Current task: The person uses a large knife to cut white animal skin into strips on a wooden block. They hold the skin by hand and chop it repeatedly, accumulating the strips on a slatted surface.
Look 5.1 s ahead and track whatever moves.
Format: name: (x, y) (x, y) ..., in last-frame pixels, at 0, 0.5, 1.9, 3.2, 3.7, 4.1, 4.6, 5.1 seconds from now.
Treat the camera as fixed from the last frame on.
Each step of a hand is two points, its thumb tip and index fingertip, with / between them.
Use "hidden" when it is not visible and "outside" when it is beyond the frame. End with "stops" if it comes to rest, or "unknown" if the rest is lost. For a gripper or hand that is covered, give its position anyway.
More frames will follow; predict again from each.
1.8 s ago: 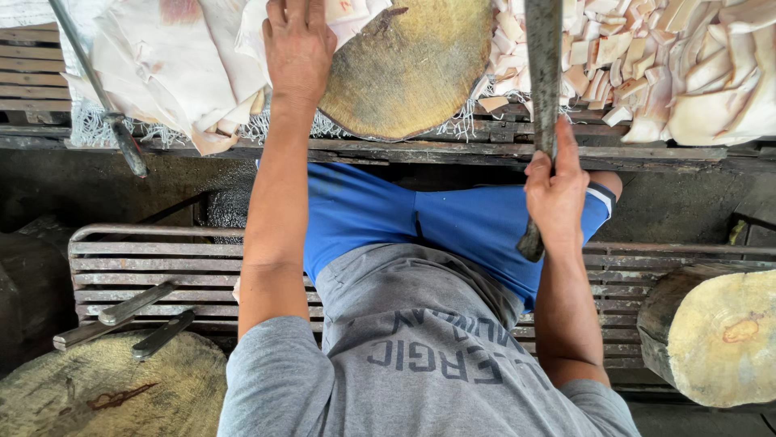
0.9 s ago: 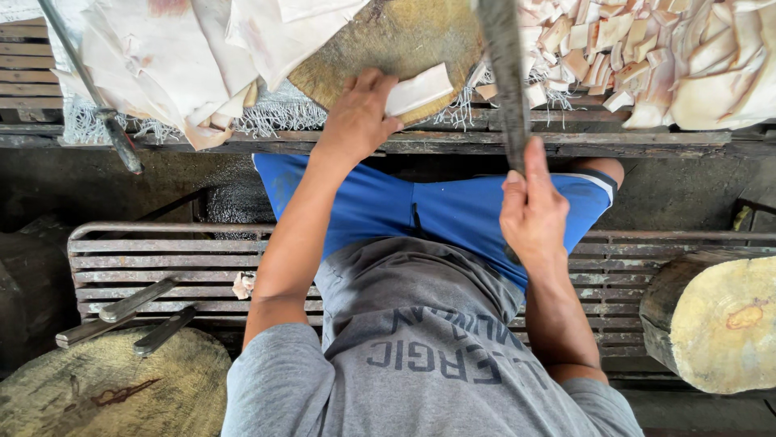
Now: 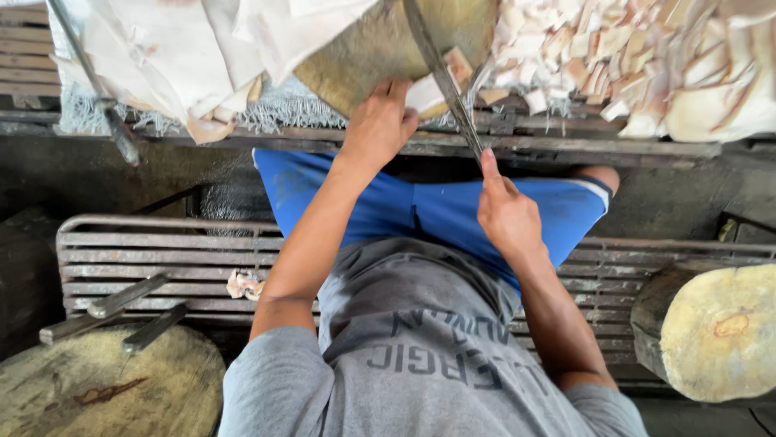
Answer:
large knife: (450, 92) (443, 95) (569, 69) (581, 102) (552, 102) (486, 83) (464, 87) (546, 73)
left hand: (413, 108)/(407, 81) (417, 105)/(410, 83) outside (417, 109)/(410, 82) (420, 109)/(409, 84) (419, 114)/(403, 86) (363, 64)/(344, 22) (328, 6)/outside
right hand: (490, 182)/(494, 142) (486, 192)/(488, 150) (562, 144)/(586, 104) (543, 182)/(580, 153) (533, 188)/(564, 156) (513, 187)/(525, 149) (501, 192)/(507, 150) (560, 136)/(580, 99)

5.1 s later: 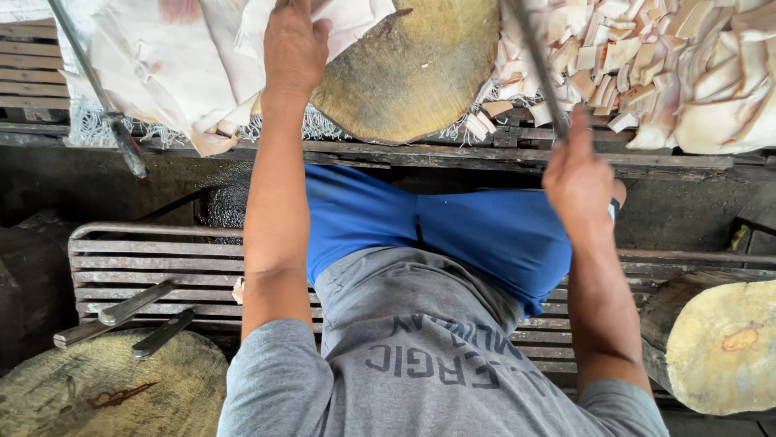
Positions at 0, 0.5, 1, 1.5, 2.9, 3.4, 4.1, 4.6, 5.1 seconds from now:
large knife: (546, 85) (517, 104) (493, 96) (485, 93) (483, 101) (597, 54) (515, 94) (586, 104) (580, 113)
left hand: (326, 22)/(313, 0) (415, 92)/(415, 79) (408, 131)/(405, 96) (411, 125)/(406, 96) (387, 89)/(376, 63) (324, 17)/outside (408, 89)/(407, 73) (403, 131)/(401, 92) (400, 128)/(396, 100)
right hand: (560, 148)/(581, 111) (521, 178)/(543, 136) (512, 194)/(524, 156) (506, 195)/(515, 158) (507, 208)/(520, 172) (581, 125)/(606, 91) (513, 181)/(534, 142) (525, 188)/(554, 165) (528, 197)/(559, 168)

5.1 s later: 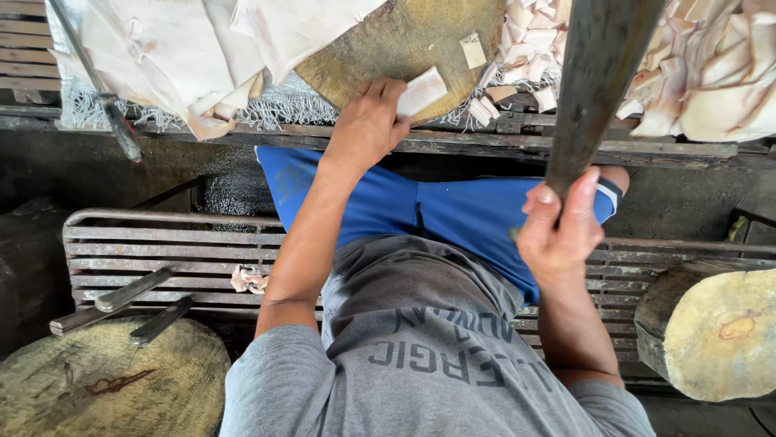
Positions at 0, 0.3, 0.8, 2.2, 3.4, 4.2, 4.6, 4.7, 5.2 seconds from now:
large knife: (589, 103) (467, 79) (448, 83) (589, 24) (453, 70) (457, 63) (468, 61) (439, 69) (667, 142)
folded sheet of white skin: (297, 24) (297, 24) (297, 24) outside (382, 67) (389, 63) (381, 69) (382, 70) (374, 77)
left hand: (402, 118)/(398, 89) (406, 116)/(398, 87) (408, 113)/(395, 90) (349, 9)/outside (338, 84)/(317, 80) (337, 87)/(315, 64) (337, 99)/(314, 78) stops
right hand: (533, 189)/(567, 159) (504, 192)/(513, 154) (490, 197)/(497, 157) (580, 96)/(610, 47) (477, 172)/(488, 129) (491, 175)/(497, 132) (490, 169)/(504, 128) (476, 172)/(482, 132) (549, 176)/(606, 158)

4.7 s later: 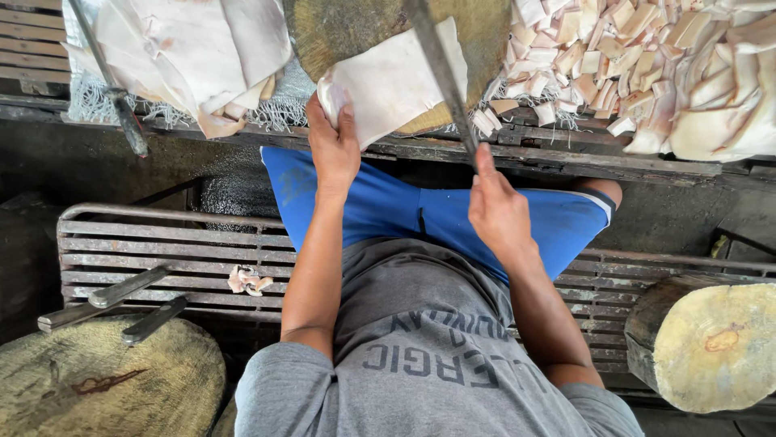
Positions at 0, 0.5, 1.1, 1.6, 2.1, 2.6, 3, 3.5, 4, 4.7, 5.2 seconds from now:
large knife: (446, 83) (665, 162) (449, 80) (413, 85) (642, 141) (428, 78) (438, 82) (550, 81) (410, 86) (401, 85) (401, 89)
folded sheet of white skin: (390, 80) (382, 87) (368, 92) (383, 84) (384, 77) (368, 87) (397, 83) (391, 80) (380, 98) (382, 90) (380, 103)
left hand: (345, 108)/(323, 87) (346, 109)/(324, 88) (342, 105)/(324, 87) (363, 95)/(345, 75) (362, 92)/(342, 68) (363, 96)/(348, 79) (382, 101)/(361, 88) (376, 104)/(354, 84) (375, 106)/(360, 90) (380, 106)/(353, 89) (373, 98)/(338, 71)
right hand: (478, 183)/(486, 145) (551, 190)/(607, 175) (482, 179)/(488, 135) (453, 173)/(455, 128) (551, 183)/(623, 162) (468, 176)/(474, 133) (466, 177)/(472, 134) (527, 180)/(568, 151) (460, 179)/(459, 132) (448, 170)/(448, 124) (454, 179)/(452, 137)

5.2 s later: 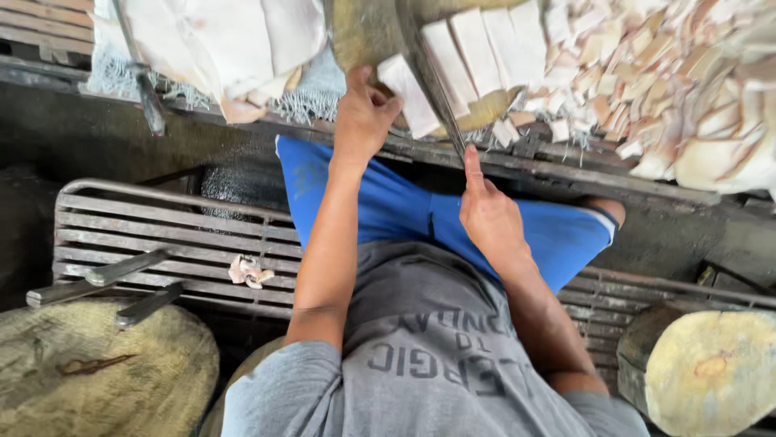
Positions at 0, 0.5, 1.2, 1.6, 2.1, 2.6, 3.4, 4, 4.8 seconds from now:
large knife: (429, 83) (529, 101) (578, 84) (567, 79) (565, 72) (520, 76) (508, 95) (479, 90) (542, 93)
bunch of white skin strips: hidden (474, 47) (520, 39) (521, 45) outside outside outside stops
left hand: (399, 89)/(366, 59) (430, 68)/(427, 46) (439, 72)/(549, 13) (458, 67)/(540, 11) (421, 15)/outside outside (436, 87)/(439, 76) (426, 95)/(429, 80) (420, 98)/(418, 85)
right hand: (473, 179)/(476, 136) (516, 170)/(544, 126) (534, 165)/(573, 135) (527, 165)/(564, 132) (525, 165)/(561, 130) (496, 158)/(527, 118) (508, 184)/(531, 143) (498, 191)/(509, 148) (536, 189)/(568, 150)

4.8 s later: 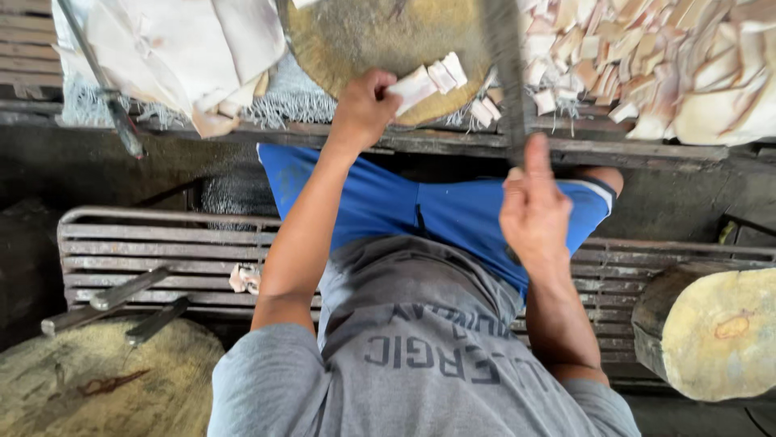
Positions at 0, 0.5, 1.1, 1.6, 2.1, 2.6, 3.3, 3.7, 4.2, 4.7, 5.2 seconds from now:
large knife: (510, 79) (466, 89) (483, 91) (453, 92) (463, 88) (559, 65) (573, 87) (479, 79) (442, 84) (425, 87) (418, 87)
white skin strip: hidden hidden hidden hidden hidden outside (422, 84) (414, 80) (406, 92) (401, 94) (399, 89)
left hand: (395, 97)/(392, 85) (395, 94)/(390, 81) (395, 97)/(381, 89) (348, 60)/(332, 25) outside outside (374, 116)/(400, 94) (375, 123)/(392, 103) (378, 116)/(394, 99) (378, 113)/(391, 100) (370, 110)/(382, 97)
right hand: (518, 177)/(543, 135) (496, 187)/(505, 149) (504, 189)/(520, 147) (490, 187)/(499, 142) (512, 171)/(522, 136) (550, 148)/(575, 113) (548, 182)/(588, 153) (505, 179)/(514, 137) (486, 187)/(487, 147) (478, 190)/(477, 150) (476, 188)/(474, 148)

